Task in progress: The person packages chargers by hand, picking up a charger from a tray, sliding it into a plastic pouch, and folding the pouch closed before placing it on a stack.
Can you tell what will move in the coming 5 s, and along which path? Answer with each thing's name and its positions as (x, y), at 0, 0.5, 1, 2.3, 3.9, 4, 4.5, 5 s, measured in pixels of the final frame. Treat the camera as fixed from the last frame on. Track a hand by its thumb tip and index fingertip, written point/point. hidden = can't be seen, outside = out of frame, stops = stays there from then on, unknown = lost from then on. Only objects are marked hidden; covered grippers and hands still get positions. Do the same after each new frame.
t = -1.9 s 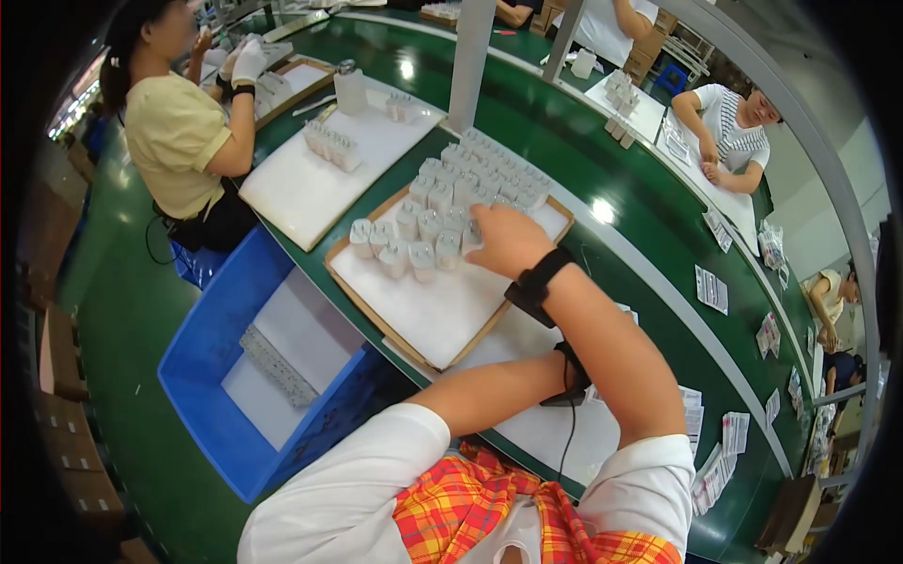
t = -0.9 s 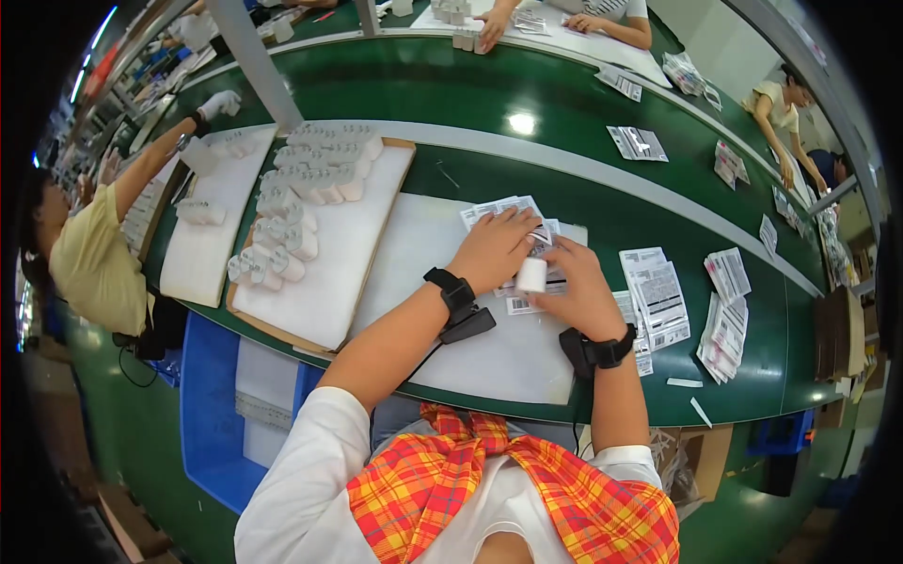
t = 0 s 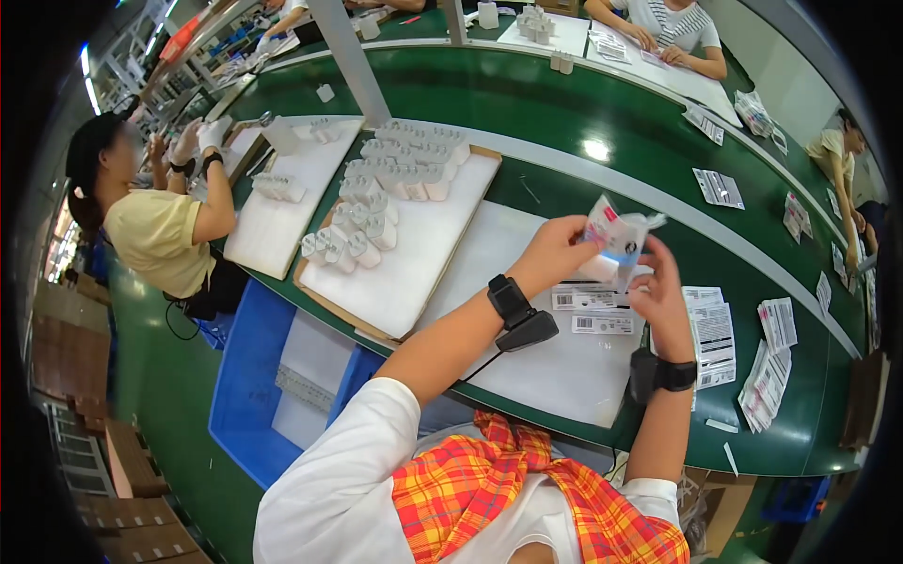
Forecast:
white USB charger: (382, 233) (382, 233) (382, 233) (382, 233) (382, 237) (377, 236) (667, 233) (593, 296)
printed plastic pouch: (618, 243) (623, 277) (604, 280) (606, 306) (696, 193) stops
printed plastic pouch: hidden (575, 238) (575, 238) (575, 238) (575, 238) (575, 244) (597, 251) (597, 245)
left hand: (604, 252)/(603, 242) (589, 268)/(594, 264) (577, 308)/(597, 297) (575, 316)/(583, 291) (596, 291)/(595, 258) (605, 293)/(606, 262) (592, 283)/(612, 260) (588, 273)/(600, 251)
right hand: (648, 266)/(644, 261) (634, 305)/(631, 295) (594, 328)/(593, 330) (644, 311)/(652, 256) (398, 242)/(384, 225) (388, 243)/(381, 229) (660, 243)/(666, 216) (595, 310)/(608, 274)

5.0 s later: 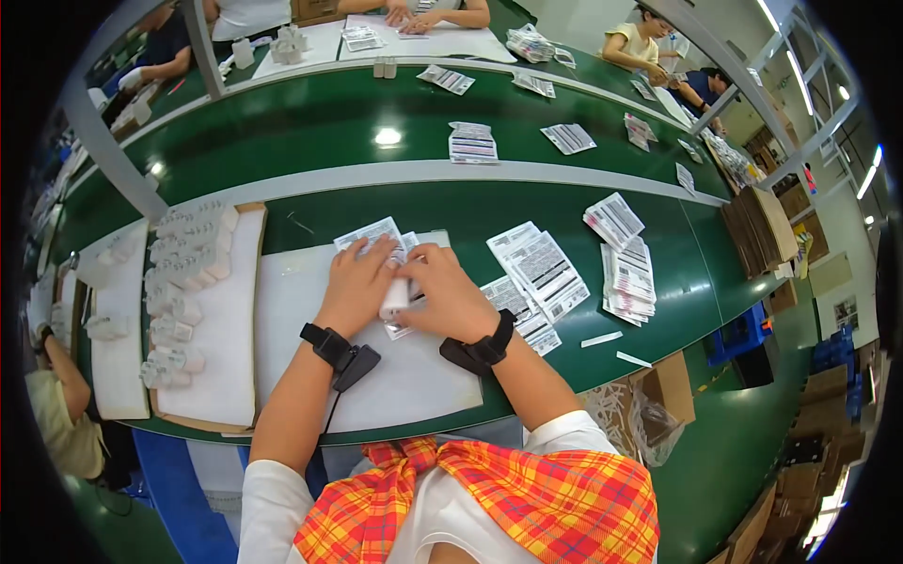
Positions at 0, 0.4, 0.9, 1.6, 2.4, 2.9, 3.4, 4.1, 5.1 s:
printed plastic pouch: (374, 248) (375, 252) (375, 243) (404, 262) (405, 271) (418, 277) (444, 277) (467, 114) (467, 114)
printed plastic pouch: (411, 314) (411, 314) (411, 314) (411, 314) (411, 314) (411, 314) (411, 314) (388, 270) (407, 254)
left hand: (387, 274)/(391, 246) (354, 269)/(369, 235) (363, 256)/(367, 243) (381, 303)/(398, 287) (385, 312)/(397, 290) (408, 305)/(408, 286) (393, 305)/(395, 288) (401, 285)/(418, 260) (432, 277)/(429, 255)
right hand: (407, 306)/(402, 268) (396, 277)/(397, 261) (411, 273)/(409, 254) (419, 324)/(411, 317) (570, 305)/(565, 302) (581, 329)/(589, 296) (439, 265)/(408, 218) (432, 317)/(414, 295) (192, 354)/(180, 322)

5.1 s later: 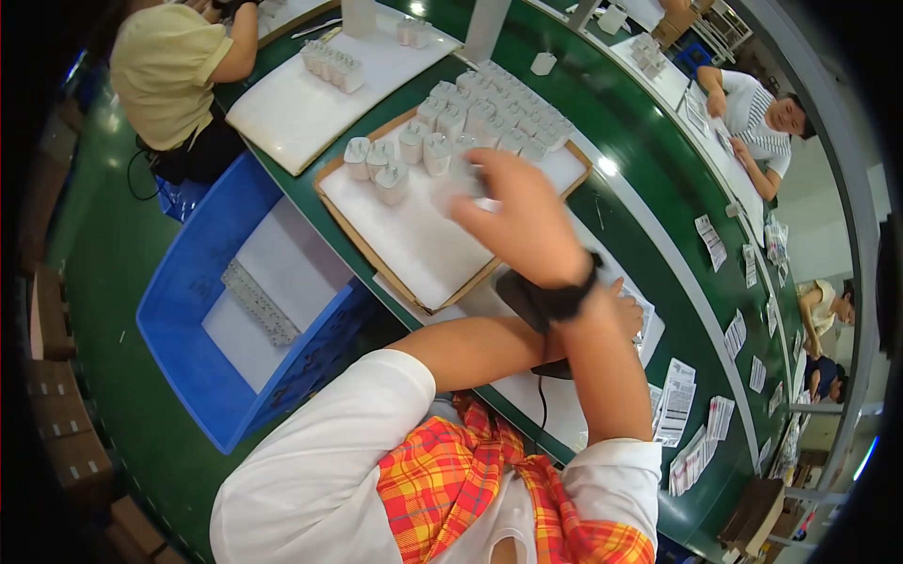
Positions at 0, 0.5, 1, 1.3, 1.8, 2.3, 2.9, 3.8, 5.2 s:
white USB charger: (457, 185) (672, 352) (628, 350) (625, 349) (621, 348) (617, 346) hidden hidden hidden
printed plastic pouch: (638, 317) (615, 334) (614, 309) (618, 301) (617, 320) (616, 310) (617, 316) (605, 313) (748, 299)
left hand: (619, 340)/(629, 323) (617, 336)/(637, 322) (619, 348)/(637, 315) (603, 351)/(634, 329) (619, 320)/(650, 308) (637, 319)/(628, 321) (596, 336)/(608, 338) (592, 334)/(609, 331) (604, 291)/(604, 287)
right hand: (462, 202)/(471, 161) (651, 361)/(679, 332) (611, 363)/(640, 346) (611, 362)/(628, 352) (640, 362)/(650, 357) (636, 343)/(632, 339) (603, 362)/(604, 347) (632, 408)/(636, 403) (685, 416)/(692, 395)

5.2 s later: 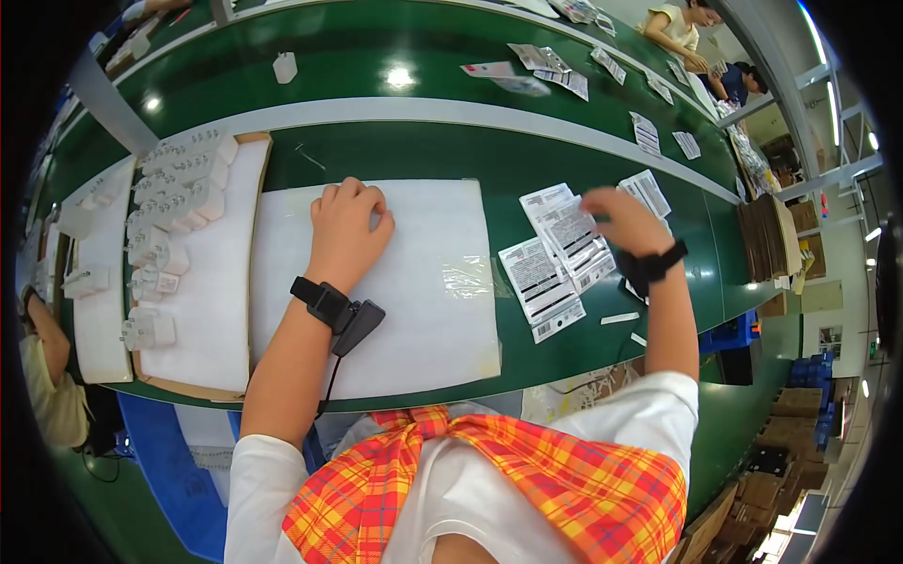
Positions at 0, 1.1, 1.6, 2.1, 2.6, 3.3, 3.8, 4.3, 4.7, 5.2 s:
white USB charger: (285, 66) (285, 66) (285, 66) (422, 56) (488, 211) (454, 213) (458, 209) (484, 204) (490, 203) (435, 242)
printed plastic pouch: (645, 134) (543, 109) (527, 63) (514, 32) stops
printed plastic pouch: (576, 240) (417, 232) (421, 238) (429, 234) (413, 223) (403, 218) (406, 203) (395, 201) (398, 203) (389, 193)
left hand: (381, 216)/(378, 212) (420, 263)/(420, 207) (428, 269)/(430, 221) (432, 254)/(430, 217) (424, 242)/(426, 214) (414, 240)/(416, 205) (412, 240)/(416, 212) (401, 235)/(413, 195) (404, 220)/(417, 188) (405, 216)/(411, 179)
right hand: (596, 231)/(584, 206) (553, 145)/(545, 119) (372, 35)/(389, 10) (448, 55)/(436, 46) (460, 219)/(486, 180) (443, 231)/(458, 183) (442, 220)/(461, 176) (459, 214)/(480, 171) (461, 214)/(483, 171) (429, 253)/(435, 203)

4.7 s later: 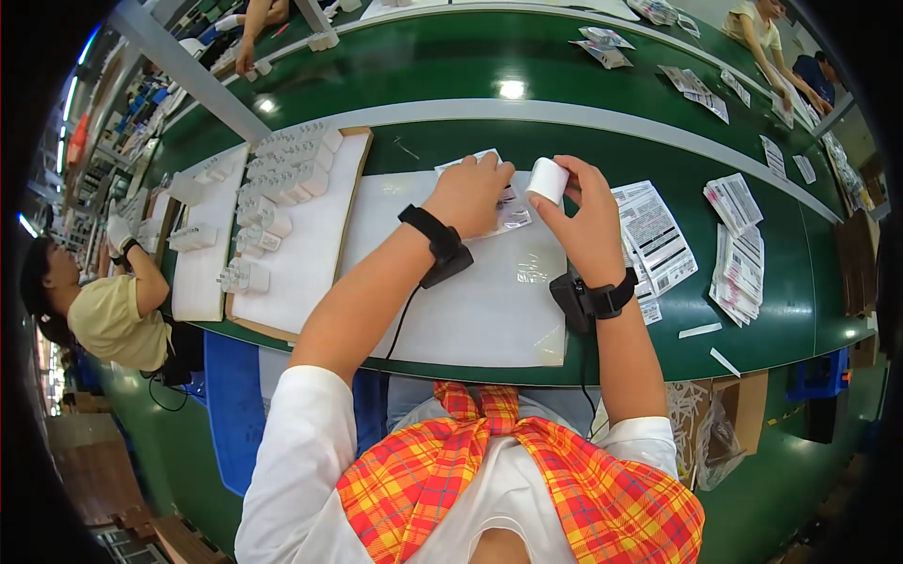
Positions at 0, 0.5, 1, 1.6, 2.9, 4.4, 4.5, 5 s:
white USB charger: (547, 180) (506, 222) hidden hidden hidden hidden hidden hidden
printed plastic pouch: (488, 195) (480, 185) (476, 181) (522, 165) (523, 209) (522, 217) stops
left hand: (490, 209)/(505, 180) (492, 205)/(499, 172) (486, 219)/(498, 175) (500, 185)/(498, 164) (490, 246)/(509, 233) (491, 259)/(511, 238) (489, 261)/(508, 239) (503, 247)/(526, 224)
right hand: (537, 201)/(557, 160) (509, 239)/(516, 191) (513, 222)/(521, 197) (568, 189)/(556, 172) (508, 268)/(506, 257) (592, 286)/(589, 282) (642, 294)/(643, 291) (696, 347)/(711, 319)

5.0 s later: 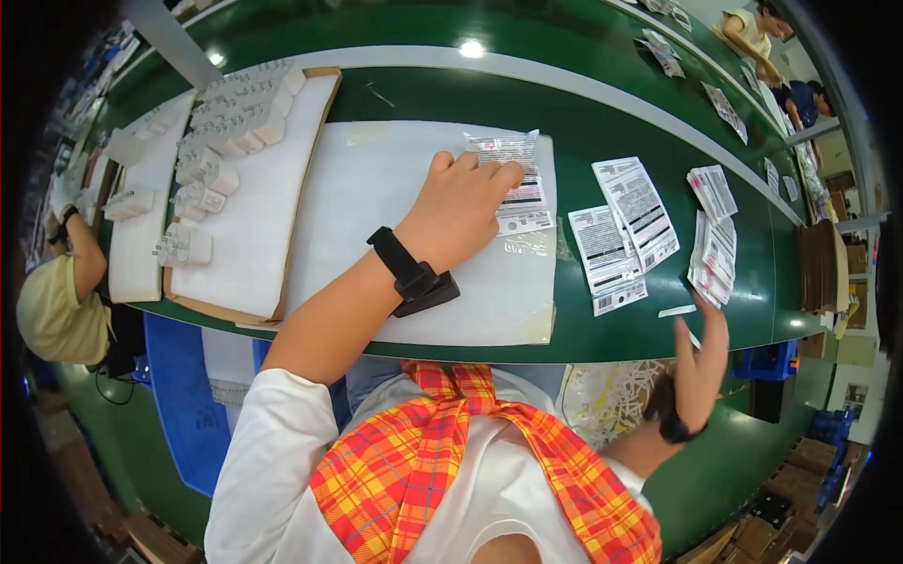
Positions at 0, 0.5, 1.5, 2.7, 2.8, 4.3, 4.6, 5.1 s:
white USB charger: (196, 247) (196, 247) (196, 247) (190, 249) (189, 234) (501, 209) (494, 197) (481, 176)
printed plastic pouch: (509, 180) (501, 178) (672, 69) stops
printed plastic pouch: (607, 259) (607, 259) (582, 207) (526, 175) (529, 178) (473, 160) (479, 166) (498, 137)
left hand: (484, 211)/(512, 188) (467, 198)/(465, 190) (480, 162)/(481, 147) (531, 212)/(536, 181) (532, 212)/(538, 181) (484, 180)/(484, 150) (488, 191)/(487, 144) (487, 139)/(488, 142)
right hand: (678, 329)/(692, 302) (542, 183)/(556, 146) (600, 238)/(589, 229) (198, 257)/(191, 229) (206, 233)/(190, 200) (500, 237)/(508, 190) (507, 208)/(517, 175) (546, 170)/(541, 161)

